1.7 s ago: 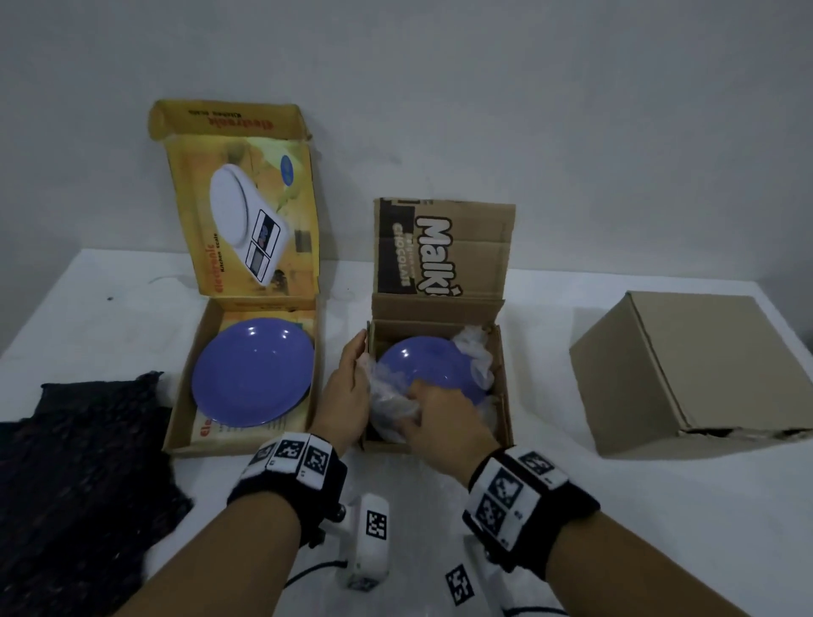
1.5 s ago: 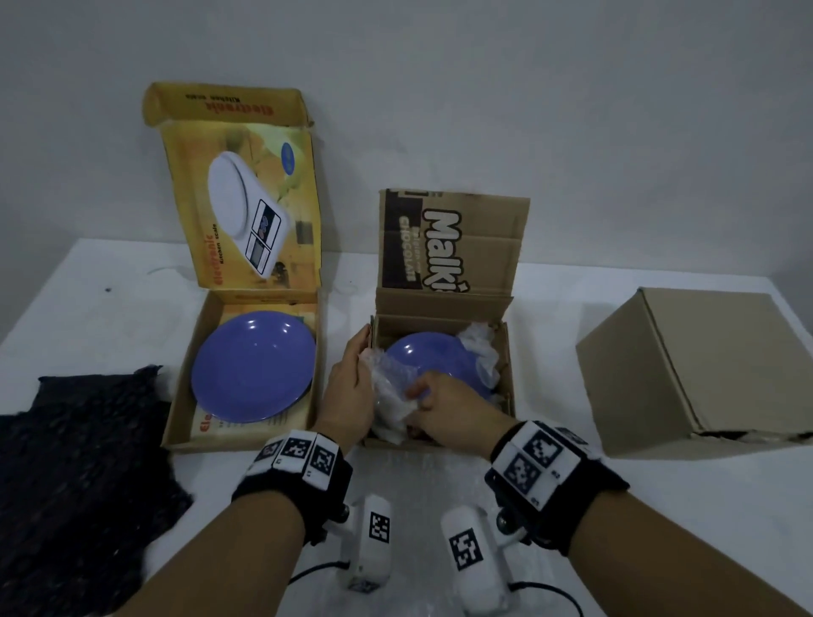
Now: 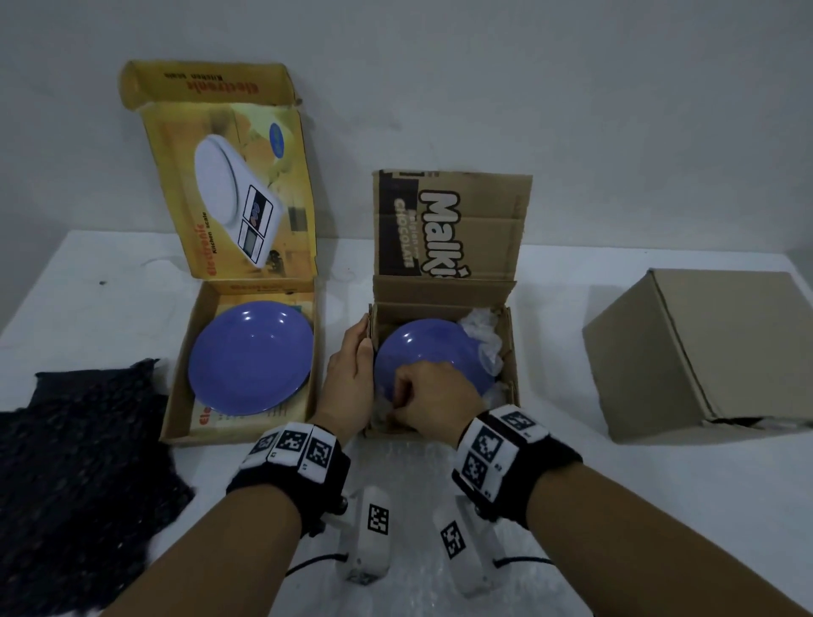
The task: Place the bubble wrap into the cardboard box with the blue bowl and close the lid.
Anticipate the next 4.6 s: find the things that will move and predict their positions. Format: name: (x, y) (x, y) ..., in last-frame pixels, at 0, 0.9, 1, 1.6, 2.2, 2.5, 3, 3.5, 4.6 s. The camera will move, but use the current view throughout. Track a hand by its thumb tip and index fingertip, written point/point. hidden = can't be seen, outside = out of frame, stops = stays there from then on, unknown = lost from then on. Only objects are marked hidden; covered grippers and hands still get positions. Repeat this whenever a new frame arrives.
small bubble wrap piece: hidden (416, 502) (420, 459) (414, 381) (413, 360) (404, 375) (400, 355) (400, 338) (400, 346)
left hand: (367, 336)/(371, 311) (374, 349)/(376, 319) (374, 350)/(378, 319) (372, 350)/(376, 320) (364, 374)/(369, 358) (366, 355)/(374, 341) (372, 328)/(380, 330) (370, 335)/(374, 313) (377, 340)/(374, 320)
right hand: (393, 410)/(397, 407) (434, 483)/(427, 481) (460, 436)/(453, 428) (458, 462)/(423, 401) (425, 389)/(448, 334) (418, 382)/(423, 380) (411, 328)/(409, 322) (390, 333)/(383, 327) (392, 349)/(378, 327)

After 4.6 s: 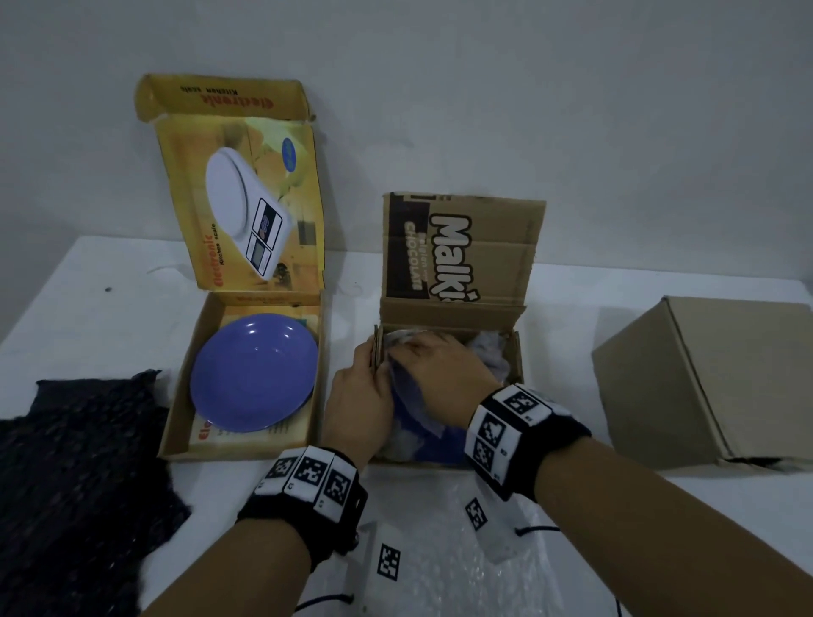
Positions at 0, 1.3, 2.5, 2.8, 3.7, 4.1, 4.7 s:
small bubble wrap piece: (406, 366) (422, 380) hidden hidden hidden hidden hidden
large bubble wrap sheet: (451, 553) (440, 596) (439, 388) (439, 393) stops
left hand: (383, 359)/(380, 337) (384, 378)/(390, 351) (380, 368)/(373, 327) (390, 379)/(382, 316) (399, 367)/(403, 339) stops
right hand: (398, 370)/(384, 345) (447, 544)/(438, 503) (404, 440)/(401, 358) (419, 448)/(415, 345) (461, 441)/(456, 359) (401, 446)/(418, 348) (433, 441)/(436, 366)

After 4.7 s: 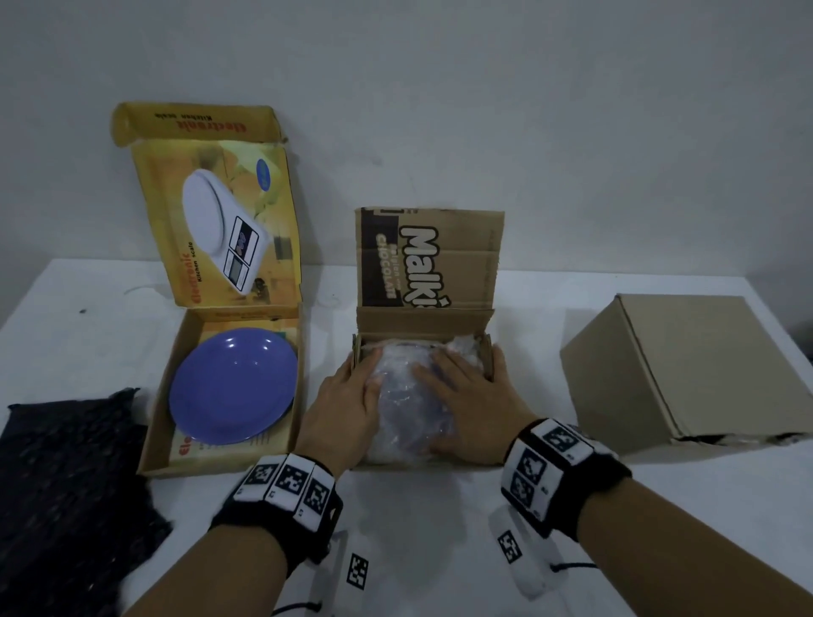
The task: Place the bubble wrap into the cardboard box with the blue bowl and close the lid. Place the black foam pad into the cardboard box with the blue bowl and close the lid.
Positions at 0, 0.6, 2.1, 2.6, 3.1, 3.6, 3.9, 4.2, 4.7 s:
brown Malkist cardboard box: (423, 397) (427, 402) (429, 406) (428, 405) (422, 398) (421, 399) (429, 397) (443, 395) (447, 395)
left hand: (377, 375)/(379, 345) (341, 357)/(349, 334) (376, 398)/(384, 354) (375, 397)/(383, 354) (374, 397)/(378, 352) (373, 398)/(380, 354) (385, 394)/(391, 351) (396, 391)/(404, 349) (228, 406)/(236, 374)
right hand: (413, 441)/(415, 369) (526, 309)/(487, 315) (440, 496)/(436, 497) (447, 507)/(434, 497) (432, 507)/(436, 504) (402, 472)/(415, 385) (412, 471)/(426, 379) (434, 481)/(435, 379) (379, 448)/(384, 392)

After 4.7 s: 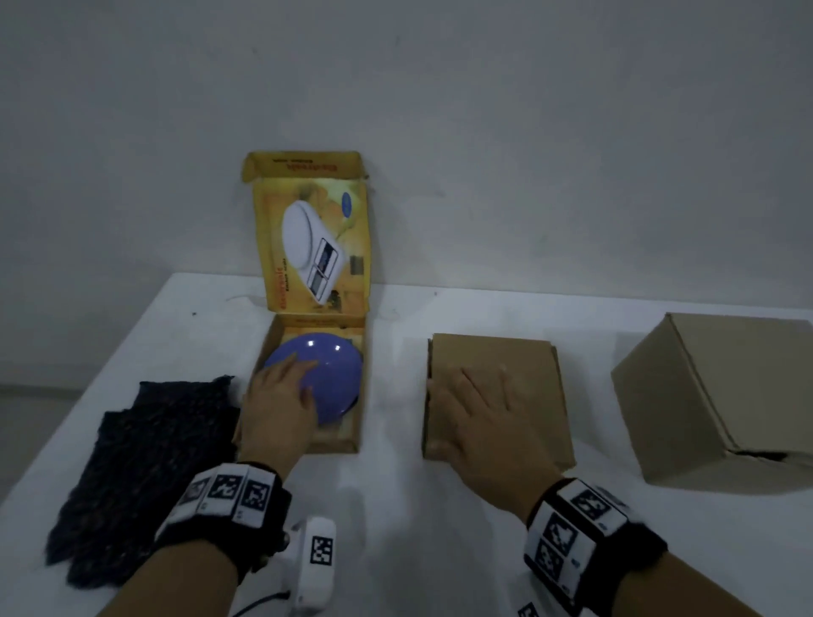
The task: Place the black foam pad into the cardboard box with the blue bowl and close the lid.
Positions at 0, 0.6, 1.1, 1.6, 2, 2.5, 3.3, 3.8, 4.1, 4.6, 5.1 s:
yellow kitchen scale box: (318, 329) (295, 331) (287, 334) (287, 334) (291, 338) (309, 339) stops
blue bowl: (315, 377) (298, 380) (323, 379) (323, 379) (324, 381) (312, 385) stops
stack of black foam pads: (146, 471) (146, 471) (166, 474) (214, 542) (269, 570) (253, 559) stops
small black foam piece: hidden hidden hidden hidden hidden (335, 428) (303, 442) (284, 434) stops
small black foam piece: hidden hidden hidden hidden hidden hidden hidden (325, 522) (335, 511) (362, 414) (305, 443)
left hand: (305, 393)/(312, 368) (229, 404)/(249, 377) (122, 394)/(146, 376) (181, 401)/(201, 379) (286, 402)/(276, 358) (254, 387)/(262, 355) (269, 402)/(269, 355) (262, 400)/(273, 360) stops
right hand: (433, 436)/(438, 391) (306, 464)/(329, 437) (138, 543)/(134, 435) (225, 609)/(193, 530) (299, 541)/(265, 511) (370, 418)/(356, 411) (350, 452)/(346, 461) (291, 576)/(296, 508) (307, 505)/(308, 503) (355, 389)/(347, 388) (294, 452)/(298, 436)

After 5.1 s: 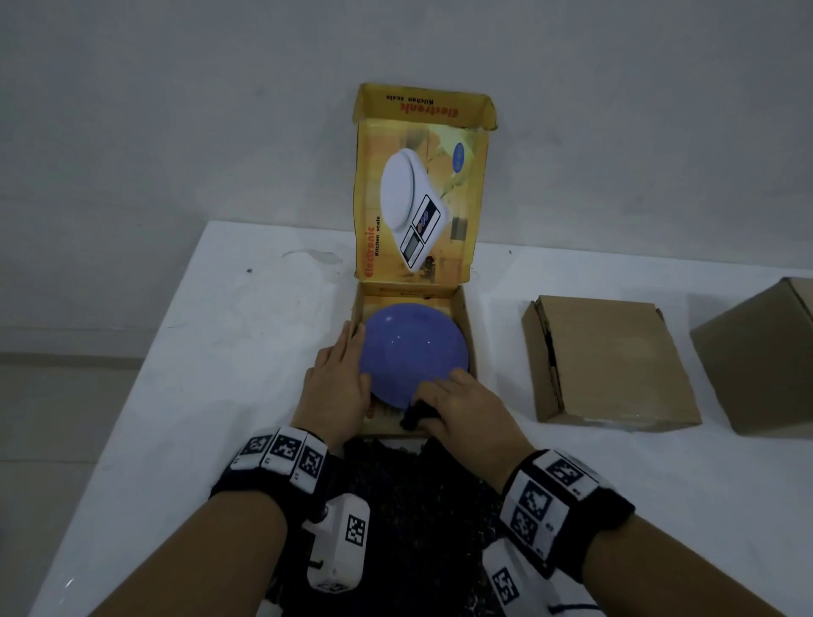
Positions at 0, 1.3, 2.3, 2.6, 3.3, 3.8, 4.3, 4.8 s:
small black foam piece: hidden (441, 475) (441, 351) (378, 404) (370, 408) (370, 408) (373, 415) (373, 415)
left hand: (364, 369)/(361, 322) (364, 365)/(359, 322) (359, 358)/(360, 322) stops
right hand: (421, 424)/(421, 408) (445, 531)/(433, 493) (450, 356)/(445, 344) (386, 412)/(392, 388) (367, 414)/(372, 385) (370, 416)/(373, 389) (427, 396)/(401, 387) (404, 415)/(410, 402)

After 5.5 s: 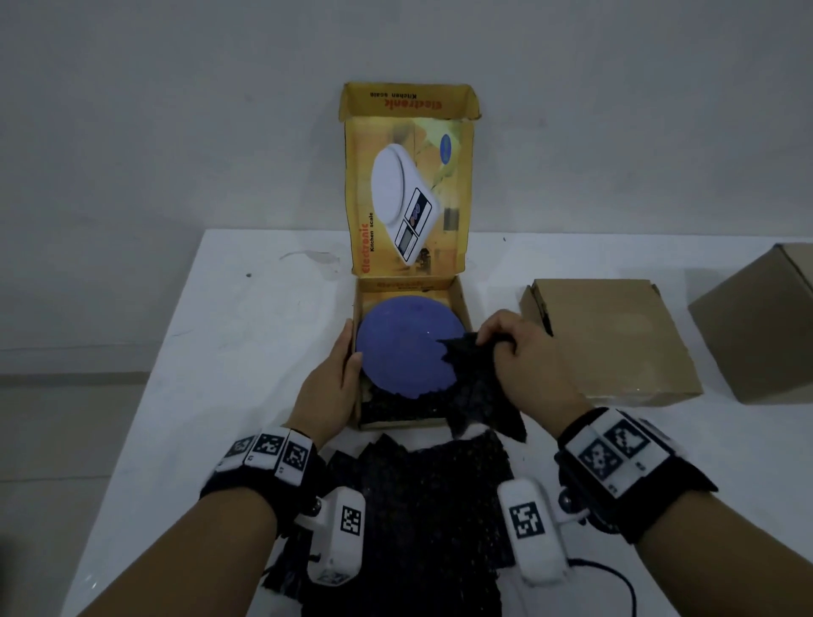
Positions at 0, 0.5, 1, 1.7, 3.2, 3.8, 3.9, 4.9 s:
small black foam piece: (480, 384) (438, 325) (430, 281) (429, 288) (436, 287) stops
small black foam piece: hidden hidden hidden hidden (462, 333) (388, 281) (386, 282) (385, 292)
left hand: (360, 351)/(352, 317) (373, 324)/(364, 306) (370, 330)/(359, 301) (366, 332)/(358, 304) (365, 351)/(357, 323) (358, 349)/(352, 322) (360, 348)/(354, 321) (359, 344)/(359, 321)
right hand: (505, 348)/(482, 343) (463, 331)/(462, 317) (450, 318)/(458, 323) (441, 321)/(438, 304) (453, 333)/(453, 331) (421, 297)/(403, 289) (420, 303)/(409, 298) (384, 433)/(383, 425)

